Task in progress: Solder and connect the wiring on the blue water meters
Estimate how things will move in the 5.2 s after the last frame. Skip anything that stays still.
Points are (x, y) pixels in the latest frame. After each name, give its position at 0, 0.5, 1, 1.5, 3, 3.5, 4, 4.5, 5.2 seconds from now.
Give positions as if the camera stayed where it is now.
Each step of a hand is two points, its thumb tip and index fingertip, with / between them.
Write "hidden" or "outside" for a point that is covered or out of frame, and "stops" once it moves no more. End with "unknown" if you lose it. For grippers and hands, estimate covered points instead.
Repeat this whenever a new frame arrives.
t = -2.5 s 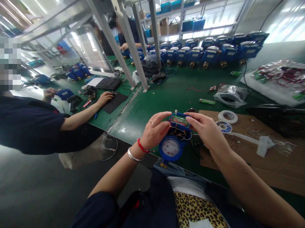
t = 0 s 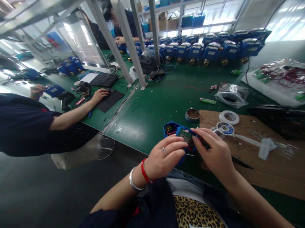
green circuit board with display and wires: (188, 137) (188, 138) (187, 137) (180, 129) (180, 132) (181, 134) (182, 132) (181, 132) (178, 125)
left hand: (182, 157)/(187, 156) (184, 159)/(188, 158) (183, 157)/(187, 156) (176, 142)/(179, 141) (172, 143)/(174, 144) (172, 146)/(174, 147) (173, 145)/(177, 145) (173, 140)/(175, 141) (169, 139)/(172, 138)
right hand: (195, 138)/(191, 131) (197, 139)/(194, 132) (196, 138)/(193, 132) (188, 131)/(187, 126) (183, 140)/(185, 124) (184, 146)/(189, 128) (186, 145)/(190, 127) (184, 142)/(187, 125) (183, 134)/(185, 117)

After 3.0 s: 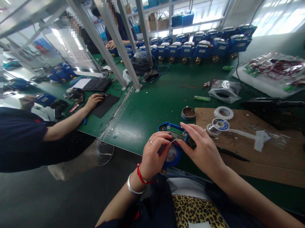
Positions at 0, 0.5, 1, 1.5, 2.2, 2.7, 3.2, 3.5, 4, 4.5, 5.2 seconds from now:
green circuit board with display and wires: (176, 133) (178, 135) (178, 133) (177, 132) (174, 126) (176, 123) (176, 123) (175, 121) (173, 123) (171, 122) (176, 129)
left hand: (169, 145)/(171, 146) (170, 147)/(171, 148) (171, 146)/(174, 146) (170, 142)/(172, 142) (166, 140)/(168, 140) (166, 136)/(168, 135) (164, 134)/(166, 133) (162, 132)/(164, 131) (172, 139)/(158, 114) (175, 133)/(165, 114) (172, 140)/(162, 118)
right hand: (180, 140)/(181, 124) (181, 146)/(184, 128) (183, 145)/(186, 127) (181, 142)/(182, 125) (179, 134)/(181, 117) (189, 137)/(191, 137) (182, 131)/(182, 117) (177, 127)/(177, 114) (175, 132)/(177, 116) (175, 131)/(177, 114) (180, 138)/(183, 122)

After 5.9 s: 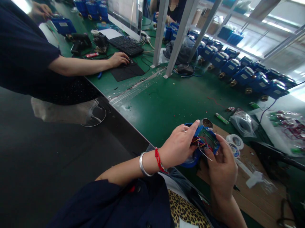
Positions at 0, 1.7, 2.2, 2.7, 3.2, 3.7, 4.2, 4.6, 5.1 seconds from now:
green circuit board with display and wires: (207, 137) (205, 139) (198, 136) (206, 137) (204, 138) (203, 138) (202, 136) (212, 139) (214, 140)
left hand: (197, 145)/(200, 121) (192, 144)/(195, 120) (189, 143)/(195, 126) (197, 149)/(208, 142) (200, 149)/(212, 127) (203, 145)/(211, 131) (202, 142)/(205, 128) (202, 147)/(210, 131) (203, 157)/(216, 157)

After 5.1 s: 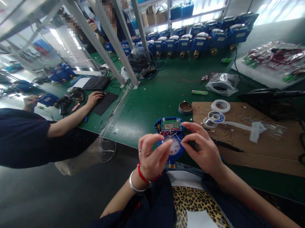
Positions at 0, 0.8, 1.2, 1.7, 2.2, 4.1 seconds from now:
dark metal cutting pliers: hidden (193, 138) (193, 138) (193, 138) (192, 138) (235, 127)
left hand: (168, 145)/(173, 140) (170, 142)/(176, 139) (171, 142)/(176, 139) (179, 143)/(181, 137) (187, 142)/(188, 140) (182, 136)/(185, 135)
right hand: (184, 143)/(183, 143) (208, 135)/(206, 130) (207, 139)/(204, 134) (192, 143)/(193, 126) (190, 136)/(187, 126) (217, 134)/(216, 131)

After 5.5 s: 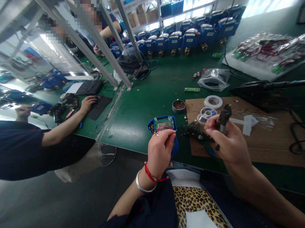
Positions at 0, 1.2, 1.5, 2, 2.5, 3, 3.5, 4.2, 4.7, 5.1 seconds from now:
dark metal cutting pliers: (223, 123) (187, 149) (183, 145) (182, 142) (181, 142) (182, 138) (226, 110) (184, 129) (189, 140) (189, 140)
left hand: (174, 135)/(176, 133) (167, 138)/(169, 138) (162, 138)/(166, 138) (165, 138)/(169, 137) (165, 137)/(169, 138) (166, 134)/(170, 135) (160, 133)/(163, 133) (162, 136)/(165, 134) stops
right hand: (208, 131)/(208, 129) (188, 152)/(183, 151) (185, 148)/(180, 145) (184, 146)/(179, 142) (183, 145)/(179, 144) (182, 143)/(178, 139) (207, 120)/(206, 117) (185, 133)/(184, 126) unknown

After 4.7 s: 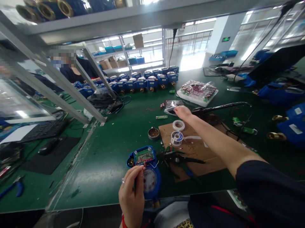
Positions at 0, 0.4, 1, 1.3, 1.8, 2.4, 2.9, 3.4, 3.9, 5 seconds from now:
left hand: (141, 174)/(143, 169) (140, 174)/(143, 169) (143, 176)/(136, 166) (146, 181)/(138, 175) (140, 186)/(133, 178) (139, 185)/(133, 178) (140, 184)/(134, 176) (147, 174)/(148, 174) (146, 174)/(147, 173) (132, 180)/(130, 175)

